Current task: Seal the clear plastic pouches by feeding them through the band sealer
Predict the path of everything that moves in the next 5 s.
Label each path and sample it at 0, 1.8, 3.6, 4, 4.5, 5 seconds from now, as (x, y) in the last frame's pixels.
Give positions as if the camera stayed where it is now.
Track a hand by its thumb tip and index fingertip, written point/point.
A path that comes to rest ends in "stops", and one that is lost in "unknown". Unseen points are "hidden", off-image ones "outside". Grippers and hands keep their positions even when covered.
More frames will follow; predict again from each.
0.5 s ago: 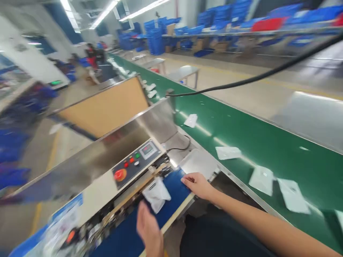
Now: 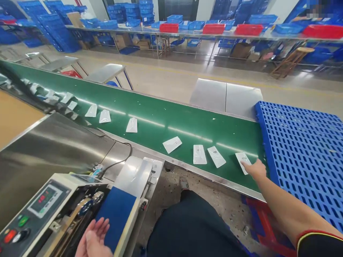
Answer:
bunch of plastic pouches: (243, 162) hidden outside outside outside (89, 230)
clear plastic pouch: hidden hidden hidden (93, 235) (103, 224) (105, 213)
left hand: (98, 220)/(101, 213) outside/(106, 255) outside (105, 220)/(107, 208) (104, 214)/(120, 206) (100, 207)/(113, 206)

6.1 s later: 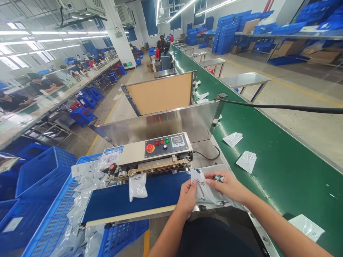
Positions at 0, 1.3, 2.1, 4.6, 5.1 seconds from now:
bunch of plastic pouches: (221, 191) (218, 190) (222, 180) hidden hidden
clear plastic pouch: (201, 186) (174, 181) (133, 188) hidden hidden
bunch of plastic pouches: hidden hidden hidden (274, 200) (231, 192)
left hand: (197, 179)/(204, 182) (169, 172)/(172, 176) (206, 182)/(209, 182) (170, 221)/(168, 220) (205, 188)/(201, 179)
right hand: (206, 176)/(205, 175) (196, 169)/(199, 172) (215, 179)/(213, 178) (277, 183)/(278, 187) (225, 176)/(227, 183)

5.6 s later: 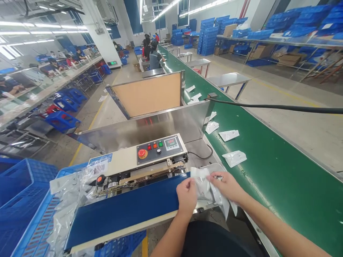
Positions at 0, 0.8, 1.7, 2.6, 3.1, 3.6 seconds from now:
bunch of plastic pouches: (222, 198) (214, 187) (220, 193) (212, 190) hidden hidden
clear plastic pouch: (200, 182) (170, 185) (170, 185) hidden hidden hidden
clear plastic pouch: hidden hidden (198, 183) (182, 180) (154, 190) (154, 190)
left hand: (195, 176)/(199, 183) (161, 183)/(159, 183) (194, 177)/(197, 175) (176, 173)/(179, 180) (184, 194)/(180, 186) (195, 180)/(199, 188)
right hand: (205, 176)/(210, 183) (198, 166)/(201, 170) (201, 174)/(201, 177) (188, 173)/(193, 176) unknown

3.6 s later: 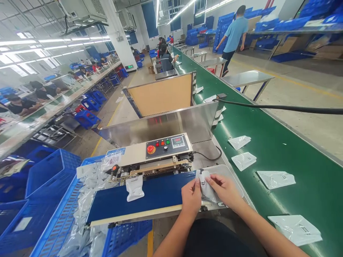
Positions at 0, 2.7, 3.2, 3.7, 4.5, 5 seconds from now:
bunch of plastic pouches: hidden hidden (249, 173) (227, 206) (214, 191) (222, 194)
clear plastic pouch: hidden hidden hidden (211, 183) (191, 175) (165, 184)
left hand: (199, 178)/(203, 187) (154, 212)/(153, 210) (197, 190)/(194, 185) (203, 178)/(206, 188) (186, 169)/(187, 176) (156, 184)/(154, 182)

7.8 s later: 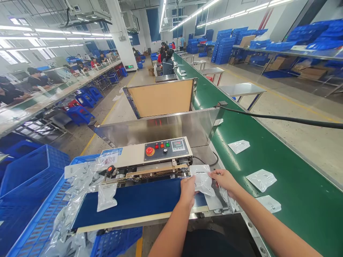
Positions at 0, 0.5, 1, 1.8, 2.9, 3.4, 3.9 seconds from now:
bunch of plastic pouches: (229, 200) (215, 200) hidden hidden hidden hidden hidden
clear plastic pouch: (202, 180) (175, 185) (148, 188) (148, 188) hidden hidden hidden
clear plastic pouch: hidden hidden (205, 186) (197, 178) (150, 182) stops
bunch of plastic pouches: hidden hidden hidden hidden outside (312, 253) (269, 192)
left hand: (198, 173)/(198, 178) (170, 178)/(172, 182) (207, 191)/(203, 178) unknown
right hand: (206, 172)/(212, 178) (195, 172)/(199, 179) (207, 168)/(200, 164) (196, 169)/(204, 170) outside (310, 224)/(312, 226) (271, 182)/(273, 186)

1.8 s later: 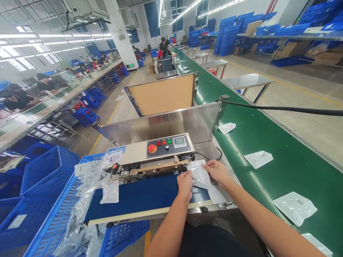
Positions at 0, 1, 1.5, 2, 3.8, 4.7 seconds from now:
clear plastic pouch: (199, 173) (153, 179) (153, 179) (153, 179) hidden hidden
bunch of plastic pouches: hidden outside (321, 247) (275, 186) hidden (227, 201)
clear plastic pouch: hidden hidden hidden hidden (167, 184) (119, 192)
right hand: (199, 164)/(207, 166) (320, 253)/outside (320, 218)/(322, 220) (277, 176)/(280, 180) unknown

